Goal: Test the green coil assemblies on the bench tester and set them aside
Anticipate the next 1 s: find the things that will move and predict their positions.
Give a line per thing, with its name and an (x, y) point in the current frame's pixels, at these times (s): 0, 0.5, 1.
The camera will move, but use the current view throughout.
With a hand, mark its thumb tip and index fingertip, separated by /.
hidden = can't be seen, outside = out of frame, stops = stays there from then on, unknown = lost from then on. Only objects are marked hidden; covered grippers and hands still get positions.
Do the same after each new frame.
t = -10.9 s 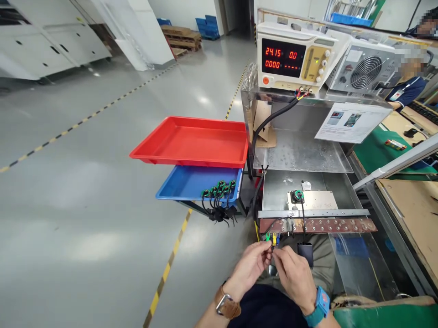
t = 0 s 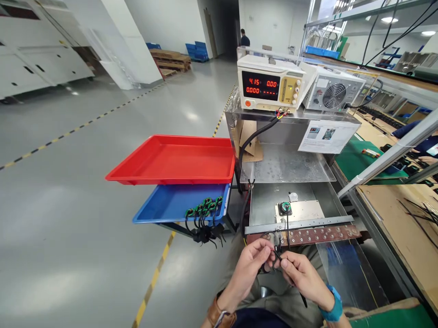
left hand: (271, 247)/(273, 250) (266, 268)/(268, 270) (258, 258)/(258, 265)
right hand: (281, 261)/(277, 273) (279, 276)/(275, 292) (263, 270)/(268, 291)

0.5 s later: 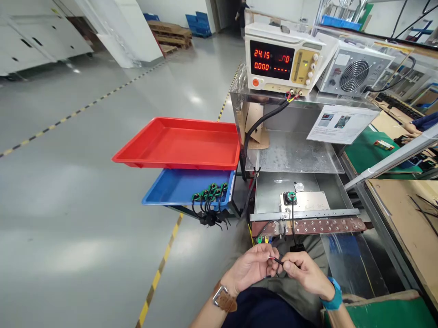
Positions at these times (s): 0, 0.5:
left hand: (271, 256)/(273, 258) (262, 245)/(262, 251)
right hand: (284, 265)/(280, 278) (268, 256)/(272, 276)

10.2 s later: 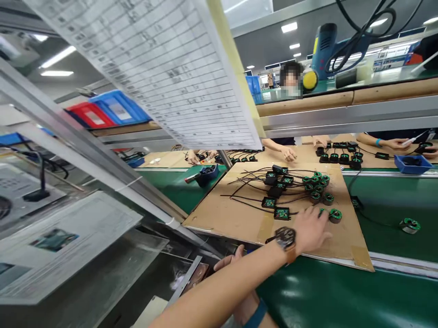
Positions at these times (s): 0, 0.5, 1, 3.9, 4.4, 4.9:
left hand: (328, 234)/(323, 213) (227, 224)/(229, 229) (276, 229)/(268, 211) unknown

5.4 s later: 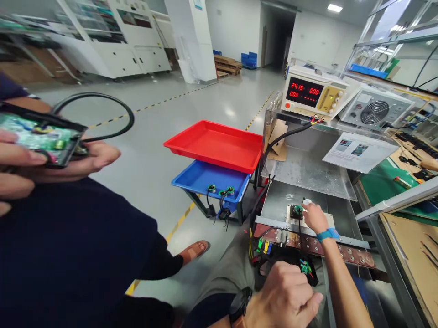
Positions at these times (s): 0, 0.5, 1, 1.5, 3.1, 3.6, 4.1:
left hand: (318, 295)/(301, 310) (285, 252)/(288, 254) (271, 262)/(271, 266) (255, 251)/(258, 247) unknown
right hand: (301, 213)/(299, 209) (293, 253)/(285, 259) (281, 268)/(281, 276) (266, 253)/(263, 259) (261, 256)/(261, 252) (261, 254)/(259, 250) unknown

